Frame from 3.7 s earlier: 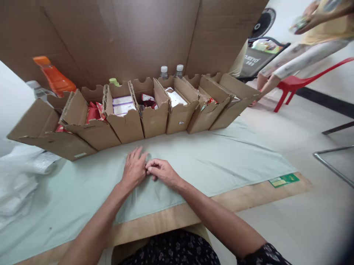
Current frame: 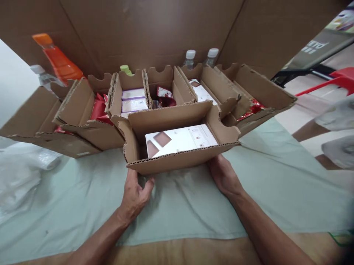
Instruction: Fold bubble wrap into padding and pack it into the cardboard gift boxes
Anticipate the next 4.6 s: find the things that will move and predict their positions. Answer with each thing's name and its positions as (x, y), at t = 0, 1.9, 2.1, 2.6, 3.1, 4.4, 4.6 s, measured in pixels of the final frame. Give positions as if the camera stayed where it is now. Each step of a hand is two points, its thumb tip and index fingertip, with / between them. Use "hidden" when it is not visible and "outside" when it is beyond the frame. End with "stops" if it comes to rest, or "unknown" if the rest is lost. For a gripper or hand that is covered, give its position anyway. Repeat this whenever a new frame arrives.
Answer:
cardboard box with white carton: (178, 141) (174, 148) stops
bubble wrap sheet: hidden (9, 172) outside (54, 211) (146, 205) (160, 203) (160, 204)
left hand: (150, 176)/(146, 163) (9, 146)/(7, 146) outside (107, 220)/(112, 218) (162, 233)/(164, 213) (142, 218)/(144, 206) (141, 219)/(143, 208)
right hand: (216, 155)/(200, 146) (200, 156)/(206, 155) (199, 156)/(207, 155) (206, 161)/(206, 157) (189, 213)/(192, 180) (196, 220)/(190, 215) (196, 216)/(190, 214)

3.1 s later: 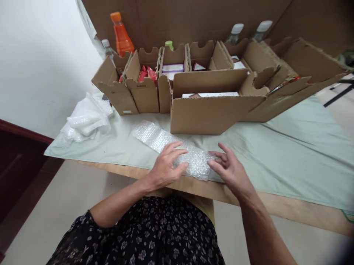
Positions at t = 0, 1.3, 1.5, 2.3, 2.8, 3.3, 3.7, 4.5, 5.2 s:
bubble wrap sheet: (174, 149) (183, 153) (184, 154) (192, 160) (198, 173) (196, 161) (187, 164) (190, 164) (189, 166)
left hand: (186, 162)/(188, 153) (168, 159)/(171, 153) (168, 159)/(170, 154) (170, 157)/(171, 149) (157, 140)/(157, 140) (171, 150)/(173, 134) (173, 165)/(173, 149) (155, 167)/(158, 153) (152, 182)/(158, 161)
right hand: (207, 159)/(214, 144) (212, 168)/(207, 166) (212, 166)/(207, 166) (223, 162)/(217, 164) (238, 143)/(238, 146) (219, 153)/(218, 142) (199, 166)/(200, 150) (233, 173)/(236, 172) (268, 204)/(242, 187)

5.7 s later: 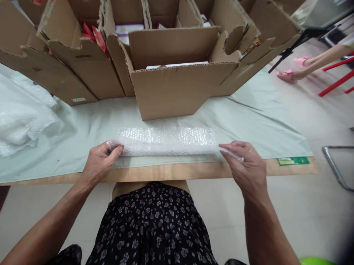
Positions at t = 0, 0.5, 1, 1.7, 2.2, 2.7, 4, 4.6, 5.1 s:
bubble wrap sheet: (167, 143) (165, 143) (150, 151) (135, 158) (125, 135) (124, 137) (132, 145) (137, 142) (136, 154)
left hand: (121, 146)/(123, 149) (124, 144)/(116, 140) (104, 136)/(103, 131) (133, 165)/(138, 150) (123, 158)/(126, 155) (125, 165)/(124, 162) (123, 160)/(125, 156) (119, 158)/(116, 147) (135, 162)/(137, 149)
right hand: (221, 149)/(220, 147) (206, 139)/(212, 133) (194, 165)/(195, 149) (153, 183)/(146, 178) (136, 148)/(140, 129) (142, 159)/(135, 154) (141, 158)/(136, 152) (142, 148)/(139, 142) (144, 159)/(145, 140)

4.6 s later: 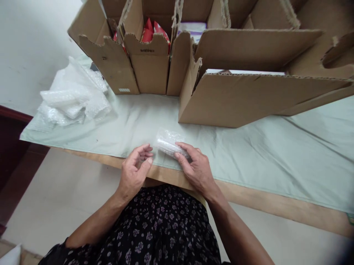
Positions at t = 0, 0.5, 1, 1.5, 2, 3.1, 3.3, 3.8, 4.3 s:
cardboard box with white carton: (244, 79) (244, 79) (244, 79) (250, 81) (251, 80) (236, 82) (240, 83) (248, 84) (236, 113)
bubble wrap sheet: (170, 144) (171, 157) (182, 169) (255, 148) (287, 10) (205, 85) (199, 90) (201, 78) (201, 78)
left hand: (152, 156)/(151, 144) (171, 166)/(173, 153) (177, 172)/(184, 163) (197, 93)/(215, 59) (193, 93)/(193, 85) (187, 97)/(188, 86) (186, 98)/(188, 85) (191, 104)/(182, 73) (193, 139)/(182, 115)
right hand: (176, 153)/(173, 144) (182, 167)/(183, 145) (190, 171)/(195, 168) (278, 151)/(289, 141) outside unknown

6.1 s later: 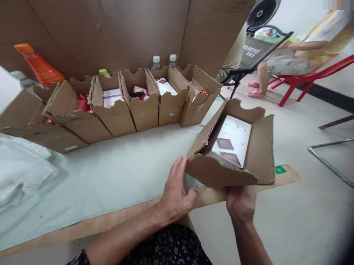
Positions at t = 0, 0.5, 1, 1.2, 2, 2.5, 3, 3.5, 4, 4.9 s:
cardboard box with white carton: (233, 146) (248, 138) (243, 120) (237, 110) (223, 90) (215, 86) stops
cardboard box with red snack bag: (197, 96) (197, 96) (197, 96) (197, 96) (197, 96) (197, 96) (199, 97) (257, 158) (238, 149) (133, 126)
left hand: (192, 188)/(185, 156) (214, 196)/(213, 161) (206, 185)/(214, 163) (209, 188)/(212, 176) (212, 185)/(210, 176) (213, 186)/(211, 176) (211, 186)/(212, 175) (195, 164)/(188, 141) (186, 157)/(187, 139) (114, 148)/(106, 141)
right hand: (243, 178)/(232, 161) (238, 169)/(244, 168) (235, 147)/(240, 145) (233, 135)/(240, 132) (221, 111)/(223, 109) (236, 112)/(234, 108) (206, 106)/(203, 107) (304, 196)/(326, 175) (241, 176)/(243, 172) (158, 146)/(161, 146)

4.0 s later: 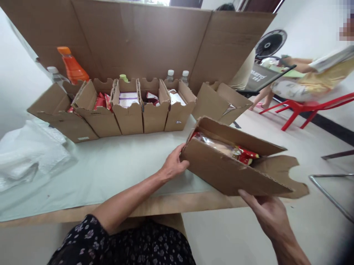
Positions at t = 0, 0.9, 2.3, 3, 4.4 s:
cardboard box with red snack bag: (235, 160) (143, 126) (139, 125) stops
bubble wrap sheet: hidden hidden (30, 151) (116, 162) (153, 179)
left hand: (187, 162)/(191, 146) (124, 144)/(117, 137) (56, 162)/(56, 154) (133, 169)/(134, 172) (141, 180)/(143, 167)
right hand: (236, 186)/(238, 184) (163, 148)/(165, 149) (166, 148)/(168, 147) (146, 178)/(143, 153) (155, 181)/(151, 169)

